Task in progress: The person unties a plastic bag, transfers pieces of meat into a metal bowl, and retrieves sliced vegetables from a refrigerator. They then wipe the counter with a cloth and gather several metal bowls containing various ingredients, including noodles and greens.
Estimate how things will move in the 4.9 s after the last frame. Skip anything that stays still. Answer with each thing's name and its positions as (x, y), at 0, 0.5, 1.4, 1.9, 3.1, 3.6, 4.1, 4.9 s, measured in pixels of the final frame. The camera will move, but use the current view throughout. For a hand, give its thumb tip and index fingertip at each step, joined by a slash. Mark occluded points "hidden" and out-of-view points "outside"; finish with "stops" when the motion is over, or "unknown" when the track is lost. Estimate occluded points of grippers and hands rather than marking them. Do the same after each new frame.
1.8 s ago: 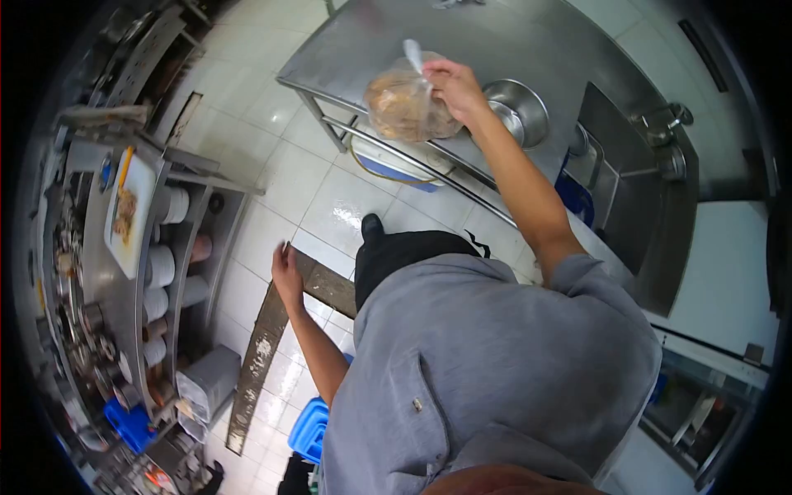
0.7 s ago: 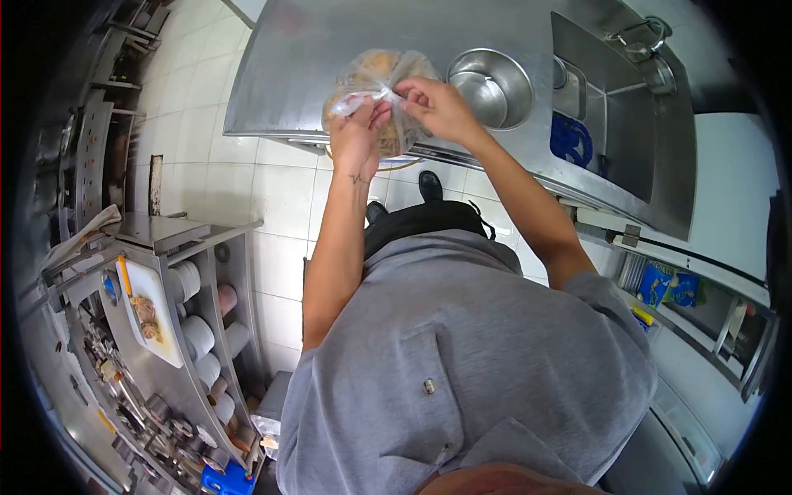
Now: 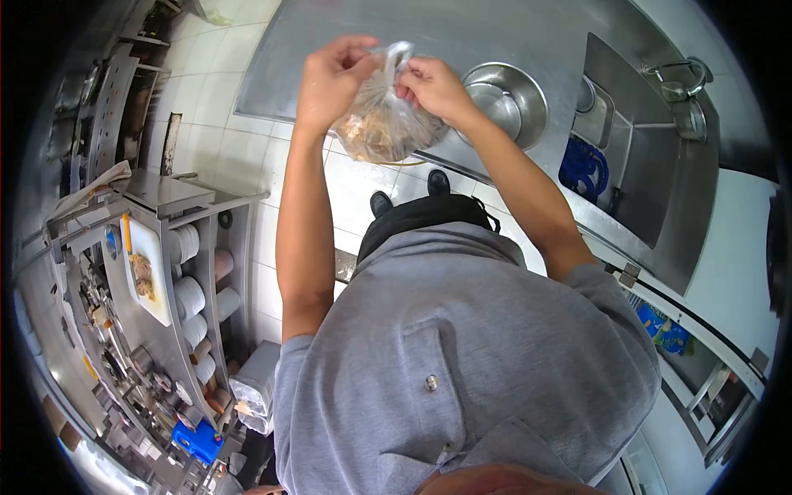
knotted clear plastic bag of meat: (386, 116) (390, 111) (395, 109) (392, 103) (368, 96) (364, 92) (370, 98) (385, 86)
left hand: (378, 58)/(378, 50) (372, 99)/(367, 91) (365, 102)/(369, 97) (369, 121)/(357, 112) (330, 186)/(328, 183) (323, 183)/(322, 180) (353, 97)/(334, 86) (357, 92)/(355, 79)
right hand: (397, 77)/(396, 84) (401, 69)/(397, 73) (397, 106)/(396, 98) (421, 151)/(407, 123) (391, 85)/(381, 61) (382, 94)/(393, 79) (364, 71)/(371, 39) (395, 135)/(393, 124)

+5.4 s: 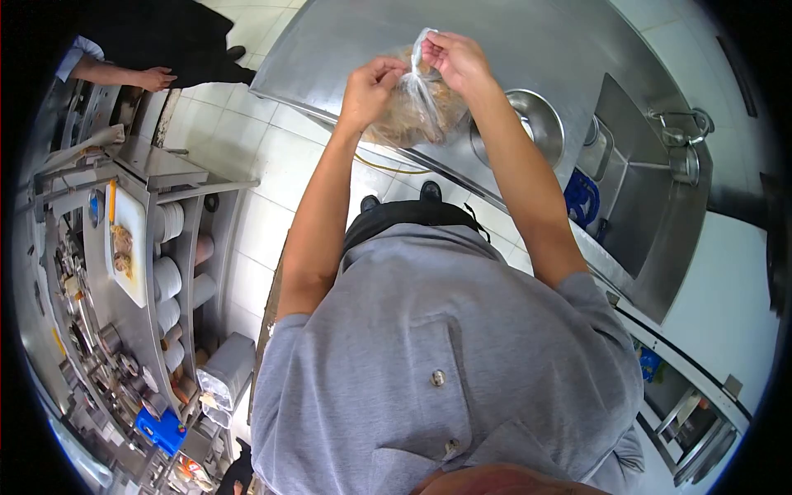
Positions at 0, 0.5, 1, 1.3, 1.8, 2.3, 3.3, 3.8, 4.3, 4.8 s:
knotted clear plastic bag of meat: (413, 104) (403, 111) (415, 115) (418, 112) (426, 108) (431, 113) (429, 106) stops
left hand: (403, 73)/(405, 64) (397, 76)/(396, 69) (410, 77)/(403, 68) (422, 77)/(411, 64) (417, 75)/(415, 65) (424, 82)/(423, 75) (418, 75)/(420, 68) (419, 76)/(421, 68) (409, 80)/(410, 71) (412, 85)/(412, 77)
right hand: (429, 32)/(426, 35) (415, 72)/(411, 64) (418, 76)/(417, 66) (428, 64)/(431, 57) (435, 75)/(430, 66) (431, 79)/(433, 71) (435, 71)/(430, 67) (431, 77)/(431, 70) (423, 84)/(423, 74) (425, 83)/(423, 71)

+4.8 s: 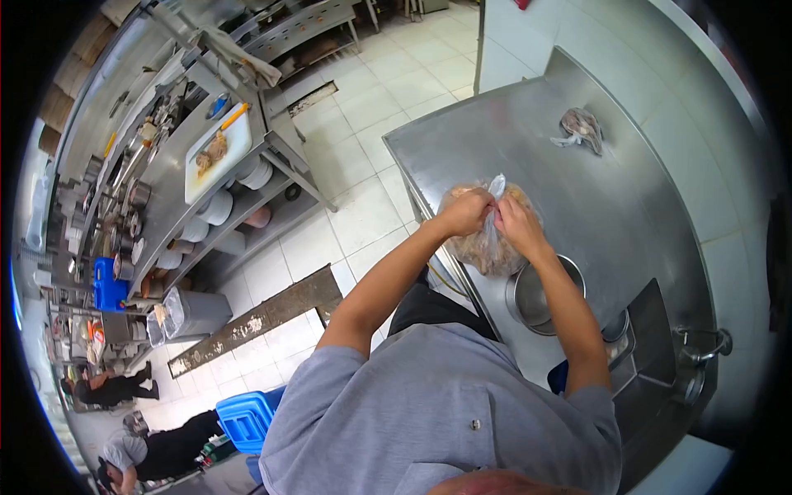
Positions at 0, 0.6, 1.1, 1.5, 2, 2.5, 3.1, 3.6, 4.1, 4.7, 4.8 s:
left hand: (488, 212)/(492, 206) (482, 207)/(489, 199) (492, 207)/(492, 199) (498, 208)/(498, 201) (500, 210)/(502, 195) (517, 222)/(519, 200) (489, 220)/(483, 198) (477, 230)/(476, 220) (468, 230)/(462, 214) (467, 245)/(458, 215) (464, 247)/(457, 217)
right hand: (497, 216)/(501, 206) (497, 218)/(501, 207) (500, 217)/(508, 208) (509, 208)/(518, 191) (527, 217)/(534, 198) (525, 214)/(529, 195) (527, 218)/(530, 197) (532, 215)/(528, 199) (520, 219)/(517, 204) (501, 246)/(502, 226) (501, 245)/(500, 222)

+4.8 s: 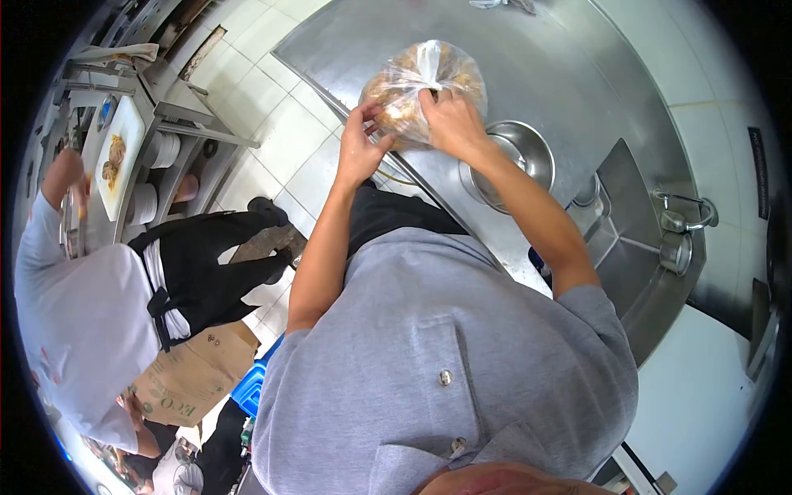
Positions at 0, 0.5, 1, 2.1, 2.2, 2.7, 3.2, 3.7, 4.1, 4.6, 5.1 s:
knotted clear plastic bag of meat: (424, 94) (419, 94) (422, 99) (436, 94) (439, 94) (444, 107) (452, 105) (445, 100) (452, 102) (453, 108) (458, 108)
wrapped long brown meat piece: hidden hidden (454, 91) (496, 181) (496, 181) (496, 181) (496, 181) (496, 181) (496, 181) (496, 181) hidden
wrapped brown meat piece: hidden hidden hidden hidden hidden (495, 95) (564, 154) (544, 153) stops
wrapped meat piece with yellow fat: hidden hidden hidden hidden hidden hidden hidden hidden hidden (475, 101) (525, 200)
left hand: (393, 134)/(375, 103) (378, 128)/(367, 101) (391, 133)/(380, 106) (376, 116)/(389, 85) (378, 117)/(390, 89) (388, 98)/(392, 91) (407, 96)/(399, 86) (398, 73)/(406, 74) (414, 76)/(416, 82) (420, 77)/(420, 84) (429, 80)/(427, 75)
right hand: (437, 121)/(429, 95) (424, 109)/(415, 79) (462, 98)/(461, 75) (394, 113)/(394, 60) (397, 114)/(399, 65) (477, 114)/(473, 100) (561, 134)/(557, 119) (426, 110)/(442, 99) (451, 103)/(455, 99) (477, 120)/(474, 98) (515, 129)/(504, 113)

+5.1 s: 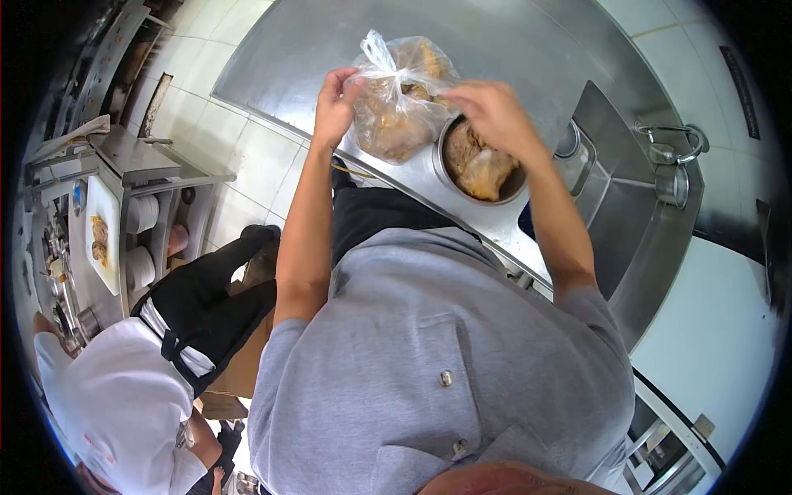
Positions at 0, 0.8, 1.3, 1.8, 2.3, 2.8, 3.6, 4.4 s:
knotted clear plastic bag of meat: (401, 99) (402, 86) (404, 86) (402, 91) (404, 92) (402, 93) (406, 85) (421, 90)
wrapped pale meat piece: hidden hidden hidden (395, 84) (486, 63) (466, 157) stops
left hand: (362, 80)/(361, 74) (356, 67)/(368, 70) (360, 64)/(370, 68) (353, 61)/(356, 69) (360, 66)/(361, 72) (365, 79)/(354, 76) (364, 86)/(353, 79) (375, 85)/(363, 80)
right hand: (461, 107)/(445, 94) (395, 82)/(396, 81) (401, 81)/(404, 80) (417, 88)/(419, 83) (494, 73)/(502, 51) (436, 94)/(429, 87) (442, 67)/(437, 52) (545, 124)/(538, 113)

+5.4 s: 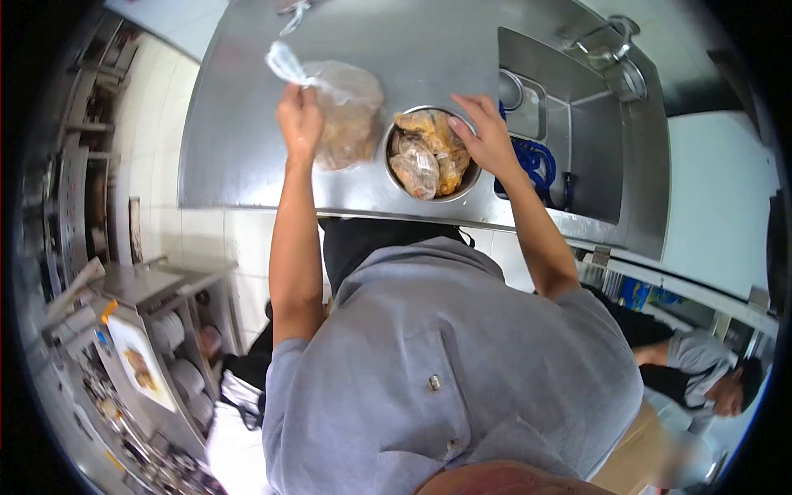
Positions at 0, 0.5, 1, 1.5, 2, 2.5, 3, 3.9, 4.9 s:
knotted clear plastic bag of meat: (339, 114) (321, 67) (487, 223) (554, 382) (558, 402) (590, 391) (580, 426) (562, 431) (549, 426)
left hand: (310, 88)/(311, 90) (284, 24)/(296, 14) (541, 179)/(577, 183) (517, 359)/(563, 339) (556, 396)/(567, 386) (608, 386)/(607, 389) (593, 426)/(594, 431) (563, 440)/(566, 440) (559, 429)/(559, 427)
right hand: (450, 125)/(450, 105) (394, 143)/(406, 118) (501, 189)/(550, 171) (571, 387)/(588, 386) (578, 395)/(582, 404) (566, 420)/(580, 430) (560, 437)/(571, 422) (534, 443)/(540, 426) (506, 438)/(507, 433)

